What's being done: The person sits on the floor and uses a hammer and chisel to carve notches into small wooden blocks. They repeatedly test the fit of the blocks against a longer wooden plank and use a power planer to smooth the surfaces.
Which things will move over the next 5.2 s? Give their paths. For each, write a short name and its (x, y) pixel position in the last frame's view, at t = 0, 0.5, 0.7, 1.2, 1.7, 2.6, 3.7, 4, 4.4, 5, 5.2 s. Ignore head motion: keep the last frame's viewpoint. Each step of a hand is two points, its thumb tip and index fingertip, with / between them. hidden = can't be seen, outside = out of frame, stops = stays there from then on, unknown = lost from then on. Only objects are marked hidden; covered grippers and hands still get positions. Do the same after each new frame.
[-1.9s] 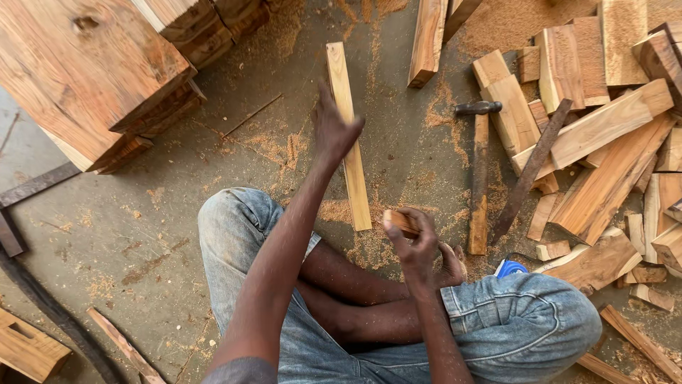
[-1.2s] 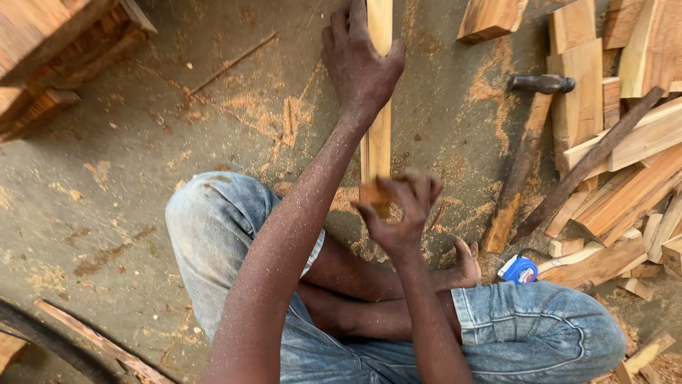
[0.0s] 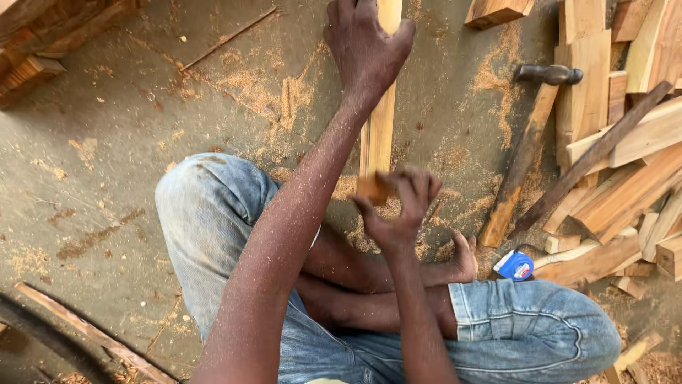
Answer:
narrow wooden plank with a pale edge: (383, 91) (390, 125) (387, 150) (389, 152) (394, 145) (393, 147) (417, 121) (400, 105) (409, 83) stops
small wooden marking gauge block: (378, 188) (479, 147) (440, 98) (404, 72) (406, 75) (412, 11) (484, 204) (463, 187) (440, 203) (398, 201) (396, 210)
left hand: (404, 27)/outside (413, 87)/(372, 21) (409, 150)/(364, 105) (404, 161)/(375, 115) (415, 158)/(377, 104) (413, 156)/(379, 103) (412, 143)/(441, 141) (384, 149)/(421, 120) (423, 51)/outside (424, 49)/outside (428, 49)/outside
right hand: (349, 196)/(382, 172) (456, 154)/(477, 127) (398, 114)/(430, 89) (365, 80)/(402, 56) (368, 79)/(405, 59) (388, 11)/outside (500, 209)/(486, 194) (472, 192)/(468, 176) (428, 210)/(439, 189) (365, 219)/(395, 192) (364, 218)/(392, 193)

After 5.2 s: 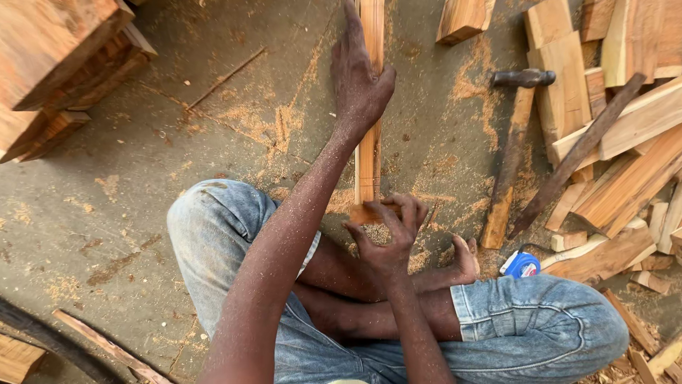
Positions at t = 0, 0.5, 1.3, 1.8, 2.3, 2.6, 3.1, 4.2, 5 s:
narrow wooden plank with a pale edge: (370, 96) (377, 101) (372, 117) (375, 171) (379, 181) (380, 179) (376, 179) (422, 21) outside
small wooden marking gauge block: (372, 213) (369, 181) (432, 167) (376, 119) (375, 136) (383, 79) (372, 70) (553, 207) (489, 215)
left hand: (383, 69)/(345, 5) (384, 65)/(356, 20) (389, 102)/(358, 55) (403, 179)/(360, 142) (395, 177)/(367, 145) (398, 189)/(358, 138) (398, 188)/(362, 142) (439, 30)/(430, 5) outside
right hand: (342, 223)/(368, 198) (343, 193)/(368, 172) (399, 175)/(422, 151) (346, 138)/(372, 117) (342, 123)/(368, 102) (353, 91)/(382, 68) (345, 77)/(373, 54) (557, 221)/(549, 188) (493, 215)/(489, 208)

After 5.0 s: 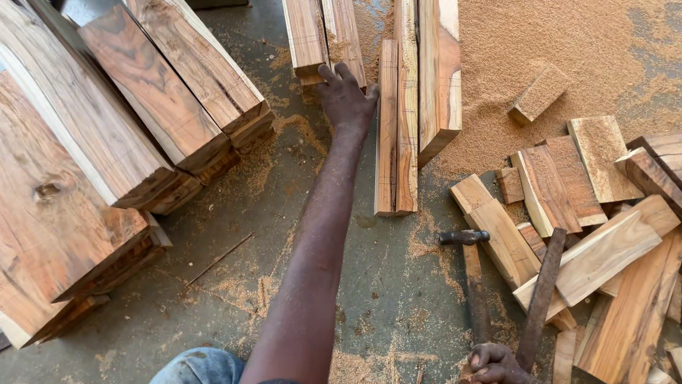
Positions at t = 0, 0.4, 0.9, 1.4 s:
small wooden marking gauge block: (472, 370) (478, 381) outside (440, 383)
orange-grained wooden plank with a yellow edge: (342, 32) (352, 131) outside (323, 335)
left hand: (374, 90)/(337, 67) (358, 211)/(314, 177) (362, 345)/(318, 317) (345, 298)/(316, 267)
right hand: (476, 370)/(471, 361) outside/(475, 358) outside/(484, 379) outside/(434, 367)

